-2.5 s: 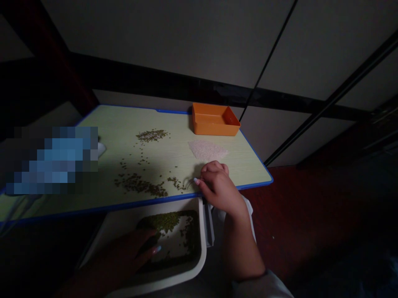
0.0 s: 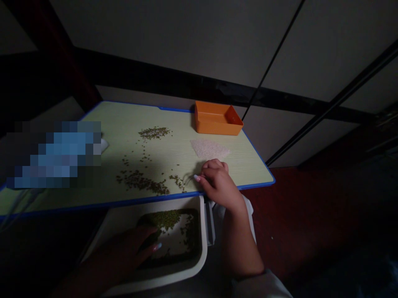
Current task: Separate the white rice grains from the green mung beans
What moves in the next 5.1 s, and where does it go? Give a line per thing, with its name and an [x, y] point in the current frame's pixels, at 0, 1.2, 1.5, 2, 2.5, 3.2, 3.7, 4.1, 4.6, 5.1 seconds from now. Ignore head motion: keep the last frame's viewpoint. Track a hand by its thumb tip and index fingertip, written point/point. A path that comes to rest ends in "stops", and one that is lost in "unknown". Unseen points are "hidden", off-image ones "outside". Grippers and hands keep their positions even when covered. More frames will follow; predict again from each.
small clear plastic spoon: [190, 177] [188, 182] [184, 185] [189, 182] [195, 174] [199, 168] [213, 160] [216, 158] [211, 163] [195, 166]
right hand: [196, 178]/[202, 186] [193, 182]/[198, 189] [189, 185]/[194, 192] [194, 182]/[198, 190] [200, 175]/[204, 183] [203, 170]/[205, 179] [218, 162]/[217, 169] [220, 160]/[218, 169] [216, 164]/[218, 175] [198, 168]/[201, 176]

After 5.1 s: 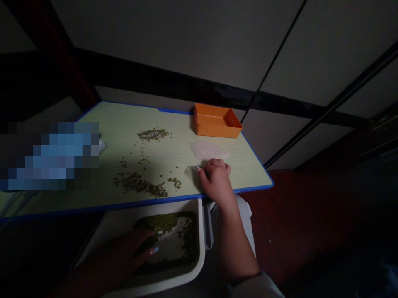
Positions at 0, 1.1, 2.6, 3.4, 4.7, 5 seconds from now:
small clear plastic spoon: [193, 169] [205, 165] [180, 179] [193, 181] stops
right hand: [197, 171]/[200, 179] [210, 166]/[209, 173] [183, 179]/[187, 184] [198, 183]/[204, 192] stops

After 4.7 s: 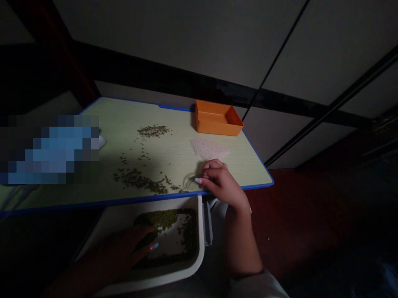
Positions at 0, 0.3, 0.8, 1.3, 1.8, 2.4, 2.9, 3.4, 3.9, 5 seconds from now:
small clear plastic spoon: [192, 179] [192, 180] [191, 181] [189, 180] [192, 177] [188, 180] [186, 179] [189, 181] [180, 183] [193, 175]
right hand: [196, 180]/[205, 187] [197, 181]/[206, 188] [197, 182]/[205, 189] [195, 181]/[204, 189] [195, 179]/[205, 186] [194, 181]/[203, 188] [192, 181]/[202, 188] [194, 181]/[203, 189] [185, 184]/[195, 192] [196, 176]/[207, 187]

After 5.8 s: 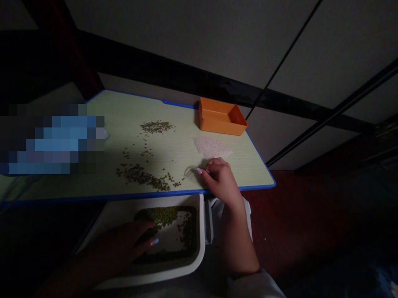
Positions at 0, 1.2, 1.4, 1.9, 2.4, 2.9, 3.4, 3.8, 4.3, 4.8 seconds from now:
small clear plastic spoon: [193, 170] [193, 167] [203, 156] [182, 157] [175, 179] [190, 172] [194, 175] [190, 175] [185, 177] [191, 178]
right hand: [196, 170]/[205, 181] [196, 167]/[203, 177] [206, 158]/[210, 167] [184, 159]/[188, 165] [175, 177]/[175, 178] [195, 173]/[196, 178] [199, 175]/[203, 183] [196, 176]/[200, 184] [188, 178]/[194, 185] [196, 179]/[200, 186]

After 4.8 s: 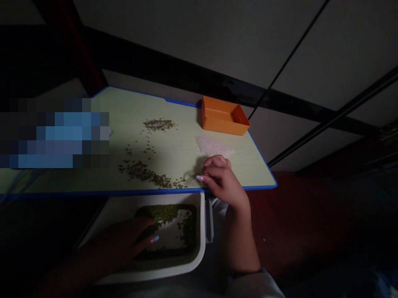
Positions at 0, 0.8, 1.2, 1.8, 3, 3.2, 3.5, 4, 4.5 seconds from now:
small clear plastic spoon: [192, 176] [186, 176] [185, 177] [184, 179] [197, 166] [206, 163] [210, 161] [203, 163] [219, 161]
right hand: [197, 177]/[201, 185] [190, 176]/[195, 185] [188, 177]/[193, 185] [189, 180]/[193, 186] [201, 167]/[207, 177] [210, 164]/[214, 174] [215, 162]/[218, 174] [205, 165]/[210, 176] [225, 162]/[227, 173]

